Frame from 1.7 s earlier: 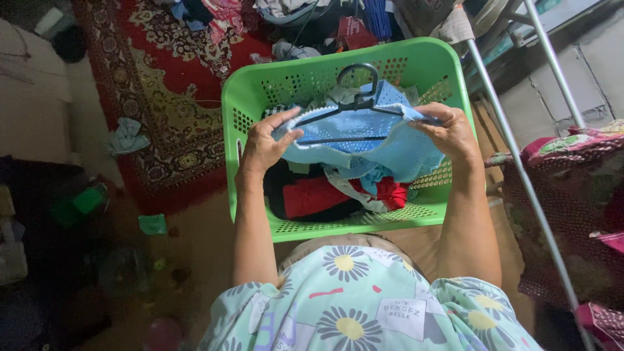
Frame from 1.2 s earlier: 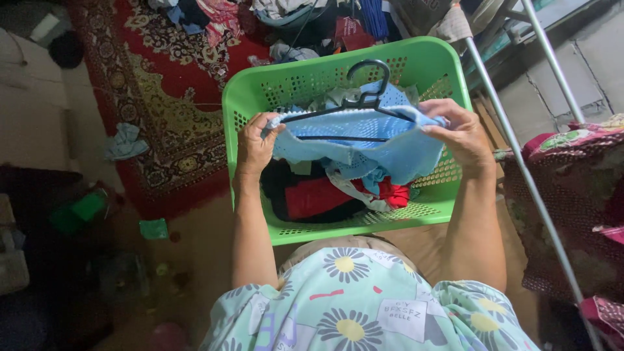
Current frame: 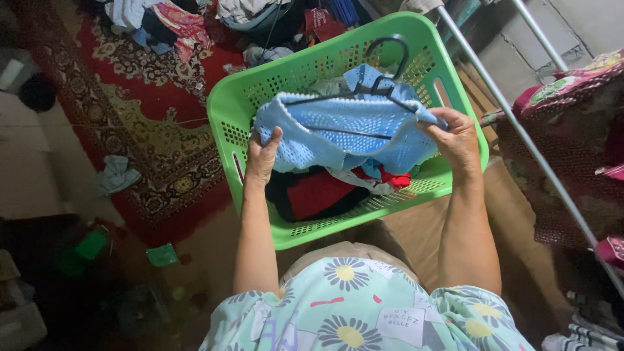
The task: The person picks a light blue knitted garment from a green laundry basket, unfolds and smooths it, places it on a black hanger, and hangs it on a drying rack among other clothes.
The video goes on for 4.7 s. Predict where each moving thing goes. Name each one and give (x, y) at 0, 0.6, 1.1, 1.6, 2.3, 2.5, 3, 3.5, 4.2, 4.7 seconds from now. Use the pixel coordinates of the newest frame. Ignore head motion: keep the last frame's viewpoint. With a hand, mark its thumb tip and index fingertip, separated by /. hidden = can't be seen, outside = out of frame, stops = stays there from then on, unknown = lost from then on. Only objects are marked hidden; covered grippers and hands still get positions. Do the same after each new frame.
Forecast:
light blue knitted cardigan: (346, 132) (346, 142) (397, 141) (479, 186) (544, 257) (570, 273) (590, 292) (576, 298) outside (558, 334)
black plastic hanger: (369, 101) (356, 117) (398, 100) (490, 145) (582, 227) (613, 248) outside outside outside outside
left hand: (284, 123)/(278, 122) (289, 140)/(281, 140) (313, 135)/(306, 127) (374, 162)/(373, 154) (436, 228)/(419, 203) (462, 237)/(452, 212) (515, 256)/(506, 238) (531, 276)/(523, 266) (552, 274)/(552, 272) (551, 261)/(536, 250)
right hand: (412, 121)/(419, 113) (408, 139)/(415, 139) (495, 128)/(502, 118) (614, 193)/(611, 184) outside outside outside outside outside outside

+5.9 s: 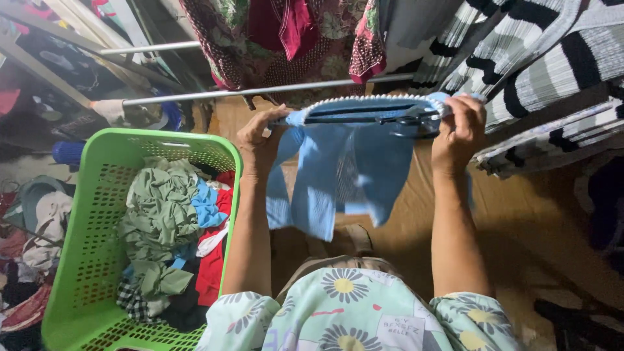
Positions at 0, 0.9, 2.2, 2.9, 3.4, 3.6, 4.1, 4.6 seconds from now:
light blue knitted cardigan: (346, 161) (348, 175) (352, 159) (354, 168) (375, 176) (385, 165) (408, 148) (408, 151)
black plastic hanger: (390, 119) (367, 134) (362, 169) (376, 148) (396, 134) (405, 127) (427, 115) (427, 115)
left hand: (294, 122)/(289, 113) (297, 144)/(293, 133) (306, 160)/(308, 154) (312, 136)/(315, 126) (335, 125)/(331, 117) (345, 119)/(341, 112) (375, 115)/(377, 98) (365, 101)/(366, 94)
right hand: (446, 105)/(445, 100) (405, 144)/(410, 136) (405, 173)/(407, 158) (404, 173)/(412, 162) (418, 153)/(428, 144) (423, 146)/(433, 136) (441, 137)/(453, 128) (467, 157)/(474, 146)

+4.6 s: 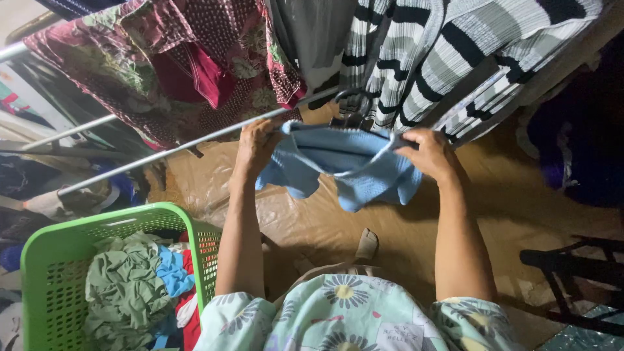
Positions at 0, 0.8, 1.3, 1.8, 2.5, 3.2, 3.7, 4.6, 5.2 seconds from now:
light blue knitted cardigan: (341, 166) (360, 185) (370, 181) (394, 159) (429, 139) (424, 101) (417, 61) (385, 9) outside
black plastic hanger: (347, 129) (358, 121) (371, 145) (385, 117) (425, 87) (430, 40) outside outside outside
left hand: (286, 132)/(284, 126) (296, 128)/(298, 122) (324, 146)/(323, 133) (341, 123)/(335, 110) (359, 93)/(351, 97) (346, 39)/(344, 45) (332, 1)/(333, 14) outside outside
right hand: (397, 155)/(400, 143) (422, 136)/(425, 129) (426, 176)/(427, 165) (454, 137)/(464, 131) (504, 110)/(516, 110) (517, 65)/(530, 66) (522, 26)/(538, 29) (486, 7)/(490, 12) (470, 4)/(477, 13)

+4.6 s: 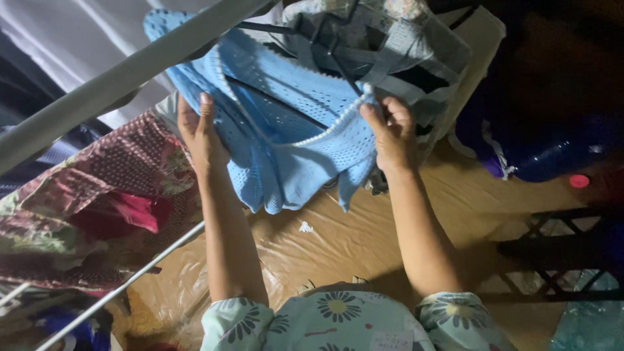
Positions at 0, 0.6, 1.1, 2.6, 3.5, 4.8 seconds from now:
light blue knitted cardigan: (278, 132) (270, 117) (259, 106) (300, 132) (327, 151) (330, 161)
black plastic hanger: (310, 55) (297, 49) (291, 47) (300, 64) (312, 98) hidden
left hand: (206, 89)/(201, 80) (209, 69)/(195, 57) (200, 61)/(186, 57) (223, 130)/(204, 130) (261, 211)/(262, 219) (297, 285)/(291, 291)
right hand: (364, 104)/(369, 105) (349, 110)/(358, 113) (342, 102)/(349, 105) (395, 91)/(405, 79) (384, 176)/(389, 178) (356, 263)/(362, 266)

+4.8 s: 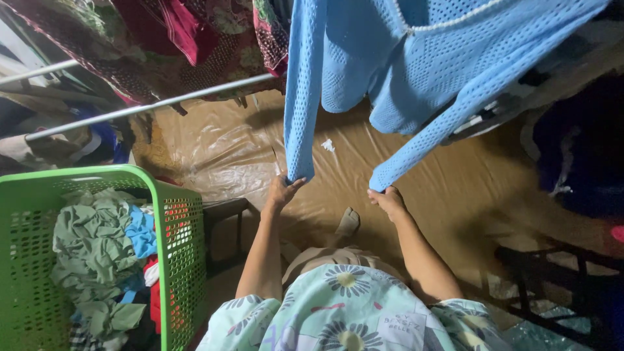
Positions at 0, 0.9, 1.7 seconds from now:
light blue knitted cardigan: (409, 59) (393, 84) (393, 84)
left hand: (305, 179)/(296, 182) (266, 206)/(265, 207) (219, 216)/(219, 222)
right hand: (366, 189)/(370, 195) (324, 194)/(327, 193) (281, 175)/(285, 174)

